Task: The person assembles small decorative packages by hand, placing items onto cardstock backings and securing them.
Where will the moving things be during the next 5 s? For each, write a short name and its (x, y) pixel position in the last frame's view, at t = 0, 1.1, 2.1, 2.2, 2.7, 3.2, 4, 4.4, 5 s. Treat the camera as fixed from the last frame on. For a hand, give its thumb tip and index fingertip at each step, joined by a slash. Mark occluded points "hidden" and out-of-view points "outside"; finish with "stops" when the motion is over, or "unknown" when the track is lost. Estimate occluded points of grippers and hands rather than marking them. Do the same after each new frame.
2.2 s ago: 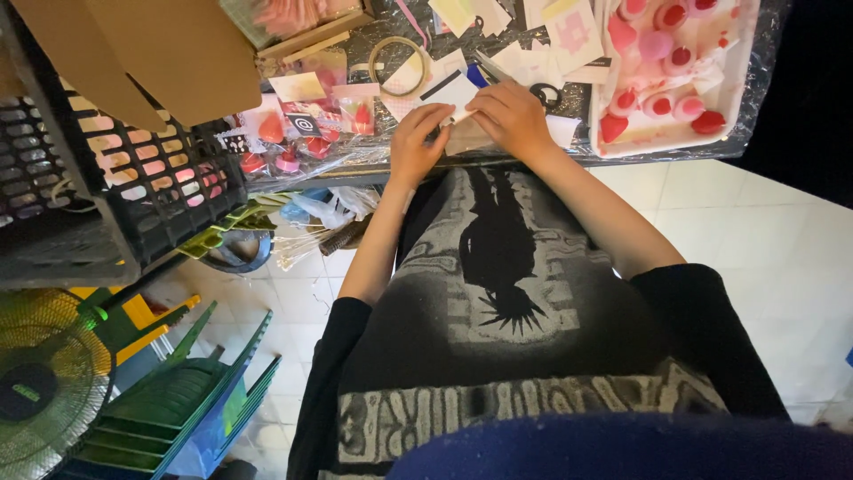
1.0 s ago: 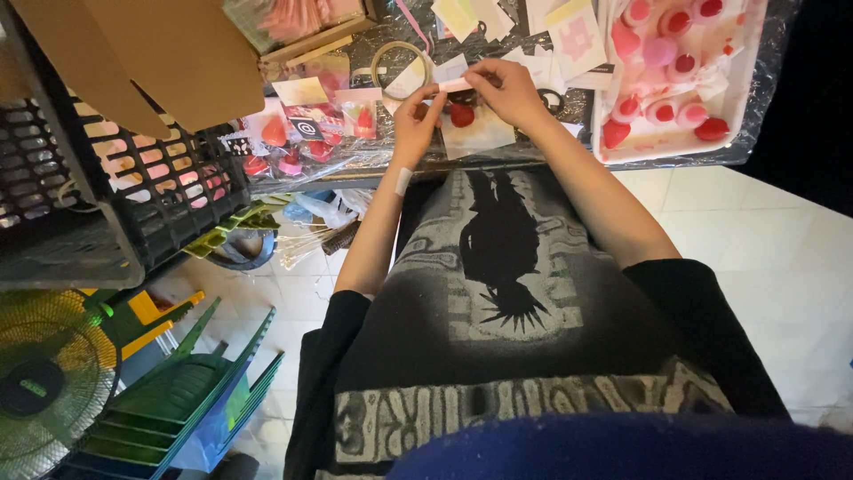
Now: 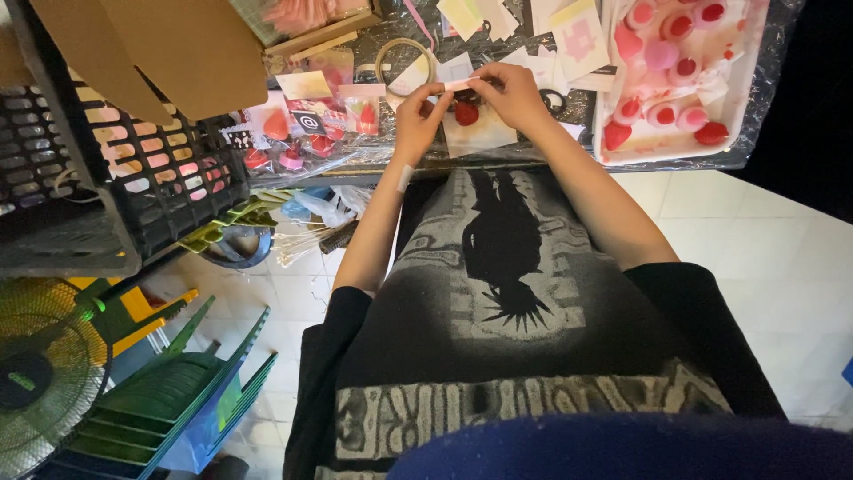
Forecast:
strawberry charm packet with black card and pastel header: (462, 104) (462, 103) (459, 103) (459, 103) (459, 102) (469, 86) (468, 102) (453, 85) (450, 104)
left hand: (450, 97)/(446, 89) (447, 95)/(444, 86) (444, 92)/(444, 75) (444, 93)/(444, 76) (448, 101)/(441, 83) (455, 107)/(456, 97) (472, 98)/(456, 67) (455, 90)/(447, 81) (437, 94)/(440, 87)
right hand: (472, 83)/(473, 80) (469, 90)/(467, 77) (465, 87)/(464, 78) (464, 87)/(465, 80) (465, 88)/(465, 76) (484, 74)/(476, 65) (504, 73)/(485, 78) (465, 104)/(459, 85) (465, 80)/(470, 70)

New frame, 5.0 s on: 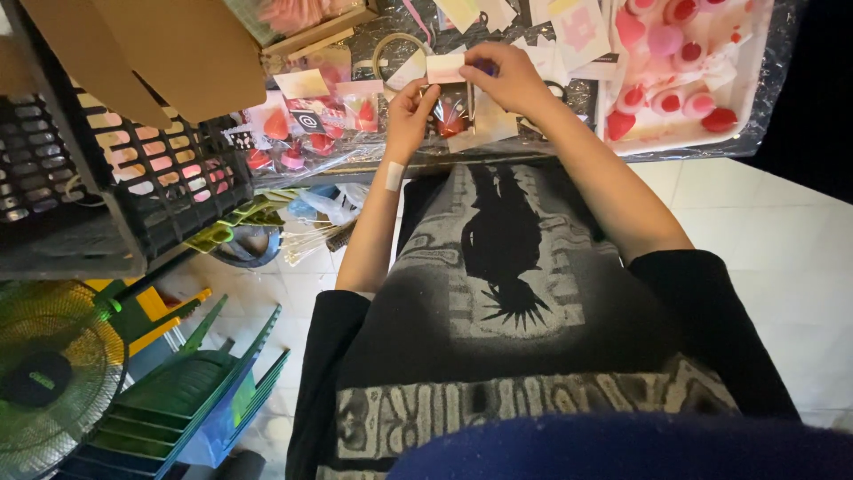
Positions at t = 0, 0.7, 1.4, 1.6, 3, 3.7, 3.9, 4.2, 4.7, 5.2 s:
strawberry charm packet with black card and pastel header: (449, 99) (460, 104) (462, 101) (466, 103) (463, 102) (465, 105) (465, 105) (460, 101) (477, 78) (469, 88)
left hand: (436, 89)/(439, 82) (438, 84)/(449, 95) (442, 77)/(454, 91) (445, 77)/(457, 90) (440, 77)/(452, 89) (441, 81)/(454, 89) (443, 81)/(454, 93) (441, 84)/(449, 90) (469, 108)/(464, 82) (480, 78)/(471, 53)
right hand: (463, 73)/(468, 63) (460, 82)/(466, 75) (469, 80)/(471, 68) (474, 82)/(473, 73) (469, 82)/(472, 68) (467, 85)/(472, 64) (467, 84)/(469, 65) (467, 84)/(471, 26) (487, 68)/(472, 67) (496, 64)/(478, 62)

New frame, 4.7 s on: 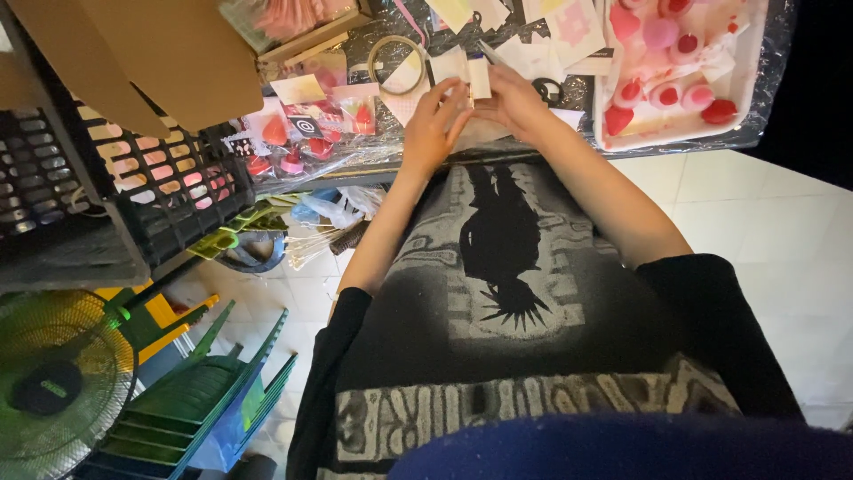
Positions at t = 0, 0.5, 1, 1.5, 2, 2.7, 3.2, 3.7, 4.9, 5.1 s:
strawberry charm packet with black card and pastel header: (477, 83) (469, 93) (476, 104) (478, 105) (478, 104) (464, 76) (453, 81) (459, 85) (460, 91) (460, 92)
left hand: (470, 113)/(464, 87) (480, 82)/(470, 57) (463, 78)/(470, 76) (468, 84)/(470, 77) (467, 83)/(469, 77) (448, 73)/(435, 60) (442, 84)/(446, 68) (440, 74)/(441, 65) (447, 79)/(442, 68) (448, 78)/(445, 69)
right hand: (487, 72)/(472, 71) (496, 68)/(478, 66) (488, 81)/(482, 73) (490, 82)/(486, 71) (488, 82)/(485, 71) (474, 82)/(488, 68) (489, 62)/(488, 49) (478, 70)/(476, 55) (470, 79)/(483, 69) (470, 76)/(476, 64)

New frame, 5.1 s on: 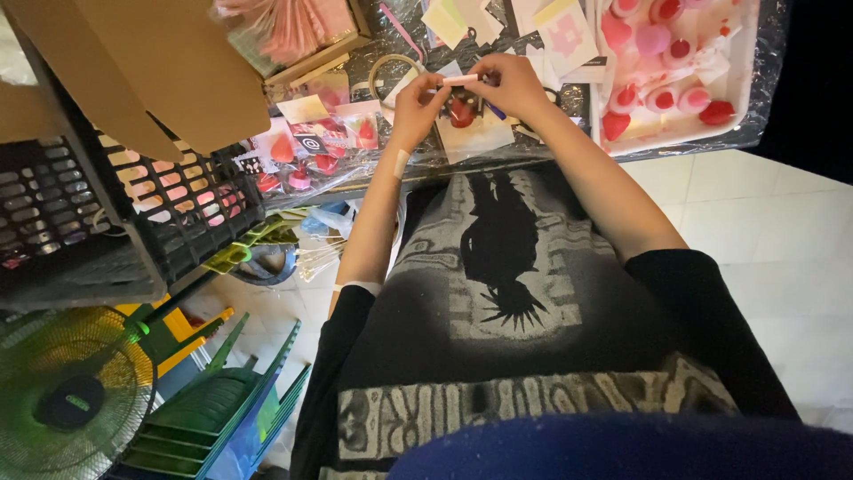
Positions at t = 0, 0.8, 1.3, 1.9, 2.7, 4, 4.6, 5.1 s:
strawberry charm packet with black card and pastel header: (460, 103) (461, 106) (462, 107) (462, 104) (465, 100) (449, 101) (445, 111) (425, 132)
left hand: (447, 89)/(444, 82) (450, 84)/(452, 81) (450, 86)/(452, 85) (448, 90)/(447, 80) (449, 90)/(450, 81) (458, 127)/(424, 104) (457, 138)/(413, 114) (439, 153)/(400, 123)
right hand: (468, 88)/(474, 76) (460, 88)/(471, 81) (460, 86)/(464, 79) (472, 85)/(472, 62) (477, 88)/(484, 76) (461, 92)/(459, 74) (440, 83)/(439, 79) (425, 98)/(426, 93)

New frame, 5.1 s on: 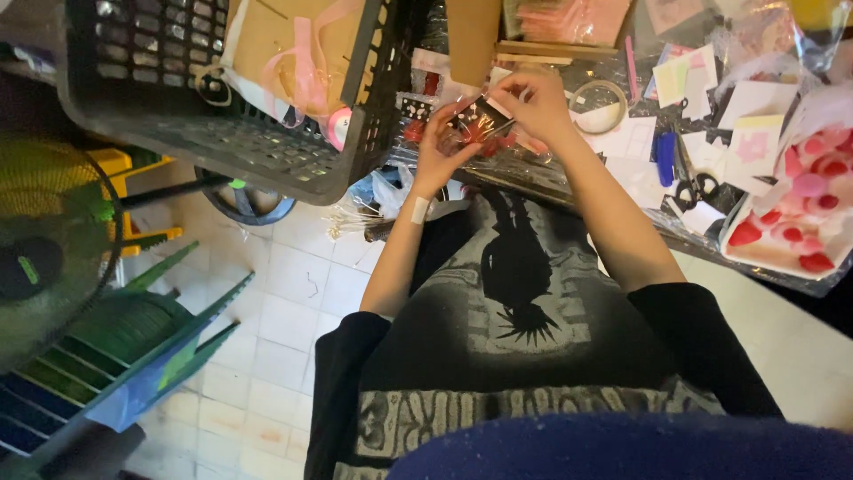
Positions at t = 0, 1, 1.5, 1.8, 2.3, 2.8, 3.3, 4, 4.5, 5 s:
strawberry charm packet with black card and pastel header: (477, 123) (516, 109) (531, 127) (556, 125) (553, 122) (558, 105) (545, 113) (507, 110) (531, 81) (531, 55)
left hand: (478, 147)/(457, 104) (498, 128)/(496, 102) (508, 162)/(511, 117) (444, 126)/(444, 114) (441, 126)/(436, 107) (433, 126)/(434, 111) (444, 132)/(430, 90) (457, 139)/(443, 84) (475, 121)/(467, 76) (488, 118)/(494, 89)
right hand: (495, 93)/(497, 90) (526, 137)/(525, 124) (549, 131)/(544, 131) (567, 132)/(570, 132) (578, 113)/(586, 113) (581, 100)/(586, 99) (556, 100)/(561, 88) (513, 98)/(518, 87) (542, 81)/(554, 59) (543, 50)/(549, 41)

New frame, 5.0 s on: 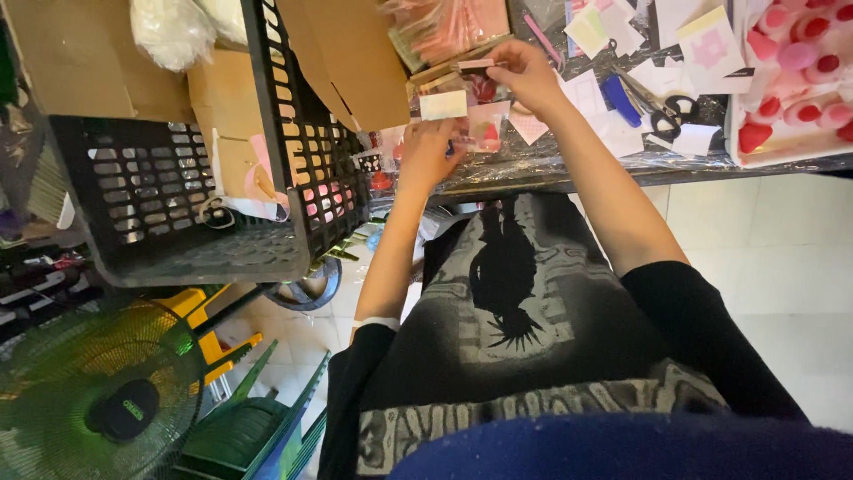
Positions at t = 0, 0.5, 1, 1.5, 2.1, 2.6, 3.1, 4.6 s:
strawberry charm packet with black card and pastel header: (478, 81) (481, 76) (473, 72) (467, 73) (454, 94) (450, 160) (378, 201) (360, 195)
left hand: (463, 152)/(457, 126) (457, 113)/(443, 84) (458, 138)/(444, 125) (457, 148)/(440, 123) (440, 91)/(445, 59) (426, 167)/(419, 157) (363, 180)/(344, 172) (546, 185)/(549, 161)
right hand: (488, 72)/(489, 62) (485, 68)/(487, 60) (477, 68)/(481, 51) (494, 63)/(504, 50) (600, 99)/(603, 90) (489, 163)/(494, 131) (455, 159)/(454, 141) (701, 137)/(707, 126)

